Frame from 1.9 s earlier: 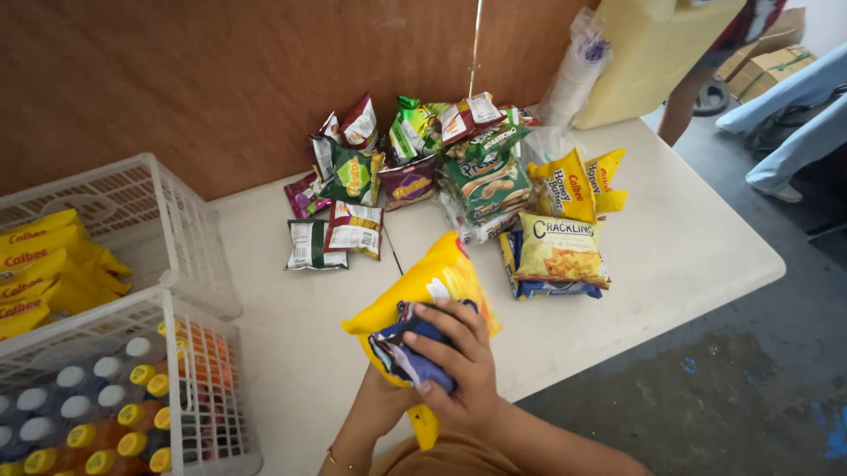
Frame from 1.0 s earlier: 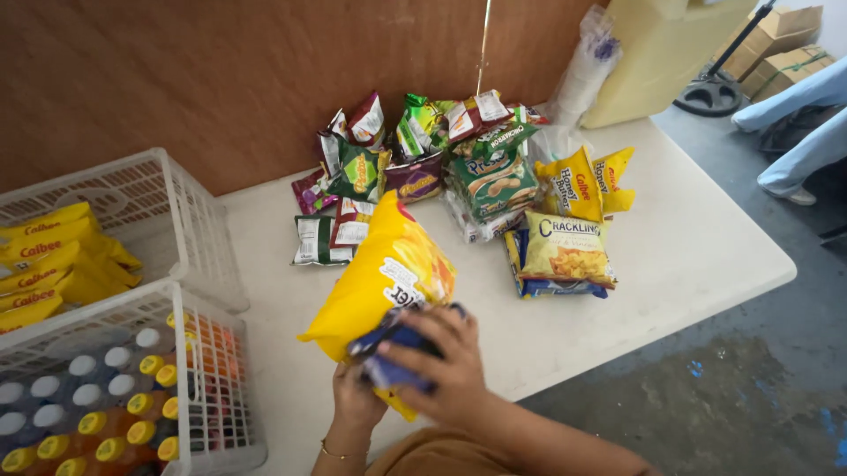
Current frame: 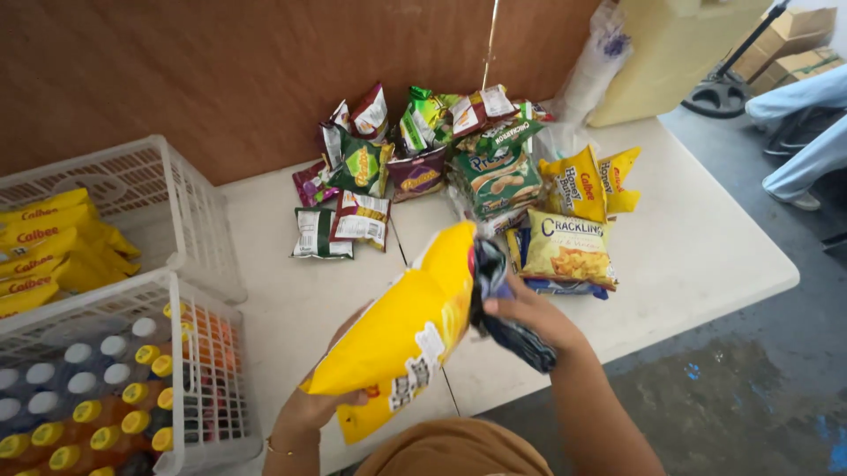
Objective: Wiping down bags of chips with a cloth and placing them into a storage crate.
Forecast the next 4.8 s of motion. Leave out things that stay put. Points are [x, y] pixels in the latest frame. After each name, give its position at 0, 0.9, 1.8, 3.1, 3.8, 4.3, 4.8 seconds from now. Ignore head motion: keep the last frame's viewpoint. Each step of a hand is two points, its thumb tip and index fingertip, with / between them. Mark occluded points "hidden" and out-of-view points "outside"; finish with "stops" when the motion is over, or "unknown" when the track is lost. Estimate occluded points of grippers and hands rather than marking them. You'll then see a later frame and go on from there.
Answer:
yellow Calbee Honey Butter chip bag: [400, 331] [416, 327] [424, 293] [410, 287] [368, 266] [362, 277] [403, 285]
blue patterned cloth: [503, 307] [523, 308] [379, 382] [423, 309] [430, 296] [461, 299] [459, 348]
left hand: [368, 403]/[369, 316] [339, 346]/[363, 326] [414, 355]/[368, 286] [398, 357]/[390, 291] [365, 310]/[351, 282] [341, 332]/[332, 304] [302, 305]/[351, 295]
right hand: [492, 308]/[478, 275] [504, 326]/[507, 266] [387, 404]/[367, 368] [433, 318]/[428, 285] [433, 299]/[436, 273] [454, 285]/[503, 212] [453, 364]/[459, 309]

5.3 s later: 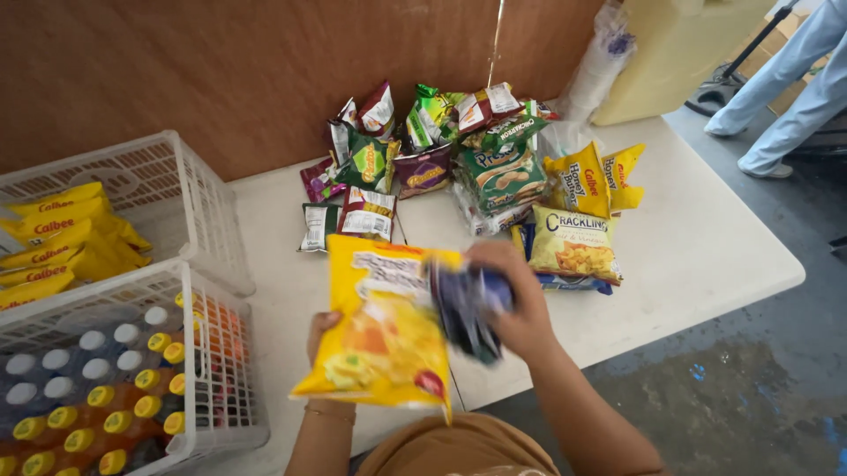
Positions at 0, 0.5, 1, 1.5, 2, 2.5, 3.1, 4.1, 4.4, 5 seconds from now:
yellow Calbee Honey Butter chip bag: [384, 324] [408, 306] [394, 339] [409, 331] [416, 281] [422, 283] [396, 316] [359, 288] [354, 283] [399, 267]
blue patterned cloth: [467, 307] [377, 369] [458, 292] [469, 307] [409, 324] [394, 327] [425, 282] [464, 281] [434, 344] [479, 339]
left hand: [345, 310]/[384, 298] [371, 343]/[389, 298] [359, 373]/[368, 317] [384, 348]/[386, 286] [397, 340]/[389, 278] [385, 337]/[398, 315] [382, 331]/[376, 284] [296, 310]/[314, 285] [282, 310]/[298, 281] [224, 332]/[326, 269]
right hand: [471, 301]/[465, 263] [386, 386]/[365, 348] [452, 271]/[460, 222] [467, 302]/[449, 255] [421, 331]/[403, 291] [403, 337]/[392, 299] [430, 291]/[430, 251] [469, 290]/[470, 250] [423, 341]/[464, 275] [456, 337]/[453, 343]

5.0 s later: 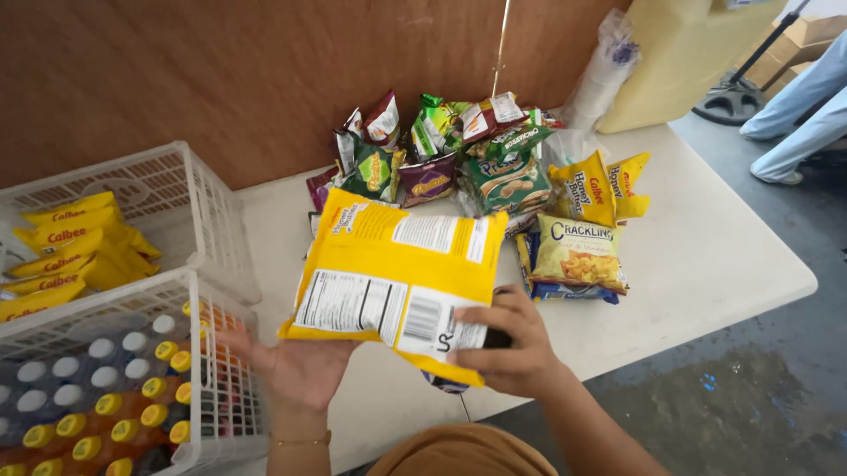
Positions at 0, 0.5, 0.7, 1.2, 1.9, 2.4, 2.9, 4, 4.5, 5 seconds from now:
yellow Calbee Honey Butter chip bag: [397, 280] [383, 272] [368, 275] [422, 286] [406, 298] [383, 288] [407, 299] [84, 315] [156, 317] outside
blue patterned cloth: [476, 354] [516, 329] [533, 307] [382, 359] [459, 267] [453, 322] [445, 363] [104, 385] [109, 290] [91, 239]
left hand: [222, 344]/[325, 281] [279, 310]/[302, 281] [279, 315]/[305, 281] [352, 324]/[379, 296] [333, 320]/[370, 292] [310, 317]/[346, 281] [412, 359]/[393, 315] outside/[40, 327] [140, 349]/[104, 308] outside
right hand: [454, 352]/[450, 358] [515, 317]/[510, 286] [558, 278]/[552, 252] [377, 370]/[371, 328] [465, 270]/[470, 231] [462, 323]/[458, 284] [418, 341]/[420, 325] [123, 395]/[83, 374] [113, 293]/[63, 279] [44, 224]/[72, 180]

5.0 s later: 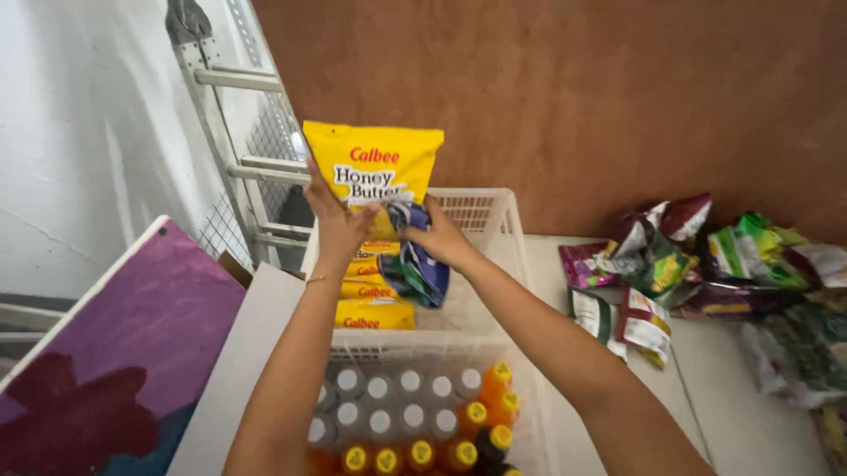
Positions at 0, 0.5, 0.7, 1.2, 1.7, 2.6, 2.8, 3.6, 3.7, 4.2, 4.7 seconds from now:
yellow Calbee Honey Butter chip bag: [372, 178] [377, 184] [371, 180] [359, 186] [358, 201] hidden hidden hidden hidden hidden outside
blue patterned cloth: [414, 258] [398, 254] [396, 244] [407, 260] [547, 349] outside outside outside outside outside outside
yellow Calbee Honey Butter chip bag: outside outside outside outside outside outside outside outside outside outside [780, 463]
left hand: [385, 201]/[310, 158] [373, 226]/[334, 197] [372, 224]/[338, 195] [379, 247]/[371, 194] [386, 246]/[382, 214] [662, 352]/[652, 344] [764, 395]/[759, 381] outside outside outside outside/[751, 442]
right hand: [394, 235]/[412, 197] [388, 233]/[400, 213] [389, 223]/[401, 201] [396, 232]/[413, 213] [545, 306]/[546, 274] outside outside outside outside outside outside

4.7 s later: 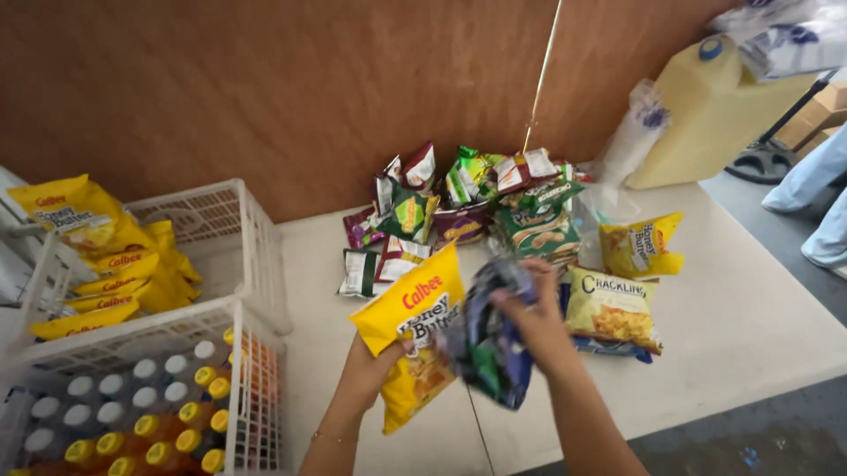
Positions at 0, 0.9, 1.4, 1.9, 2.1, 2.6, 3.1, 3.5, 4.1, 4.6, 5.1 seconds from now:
blue patterned cloth: [491, 333] [427, 350] [474, 311] [493, 327] [488, 331] [504, 328] [545, 351] [538, 423] [485, 365] [460, 376] [433, 399]
yellow Calbee Honey Butter chip bag: [414, 333] [452, 318] [445, 377] [428, 346] [432, 344] [414, 332] [422, 342] [453, 320] [456, 331] [491, 317] [459, 327]
left hand: [405, 348]/[401, 325] [432, 384]/[438, 355] [445, 403]/[438, 347] [386, 366]/[419, 335] [401, 374]/[397, 319] [365, 380]/[375, 328] [359, 397]/[364, 329] [349, 375]/[407, 327] [444, 364]/[437, 316] [448, 377]/[451, 330] [423, 358]/[435, 329]
right hand: [497, 302]/[523, 267] [421, 384]/[425, 342] [475, 329]/[480, 296] [490, 340]/[502, 309] [480, 357]/[489, 316] [498, 339]/[510, 303] [531, 352]/[506, 306] [511, 387]/[516, 378] [480, 376]/[493, 327] [453, 404]/[450, 346] [437, 428]/[428, 369]

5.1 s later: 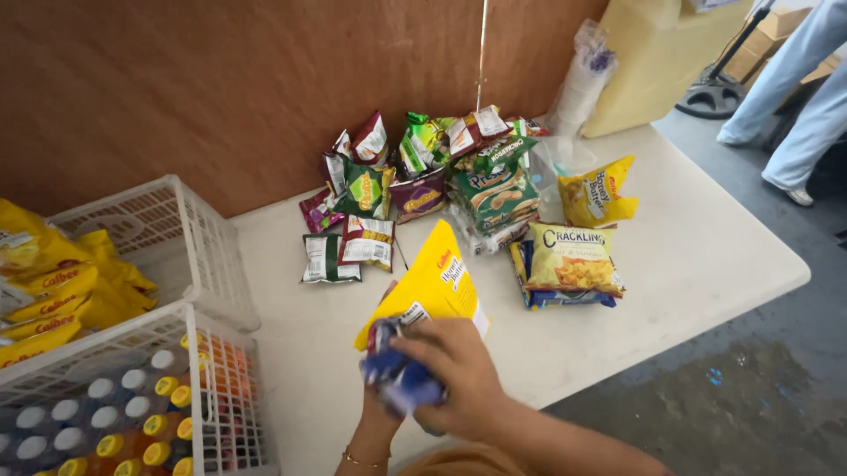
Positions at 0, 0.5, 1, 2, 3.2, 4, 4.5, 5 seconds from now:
blue patterned cloth: [401, 370] [417, 368] [510, 312] [530, 273] [418, 345] [465, 286] [431, 339] [515, 297]
yellow Calbee Honey Butter chip bag: [426, 299] [393, 292] [380, 302] [389, 301] [416, 294] [407, 327] [428, 287] [414, 350]
left hand: [391, 333]/[403, 303] [333, 329]/[359, 309] [300, 357]/[316, 312] [369, 364]/[345, 301] [401, 365]/[370, 304] [405, 387]/[370, 300] [405, 386]/[385, 302] [390, 404]/[386, 367]
right hand: [408, 399]/[393, 342] [412, 385]/[411, 337] [499, 300]/[472, 282] [520, 265]/[546, 234] [417, 358]/[415, 314] [456, 290]/[473, 247] [429, 350]/[421, 303] [505, 292]/[503, 265]

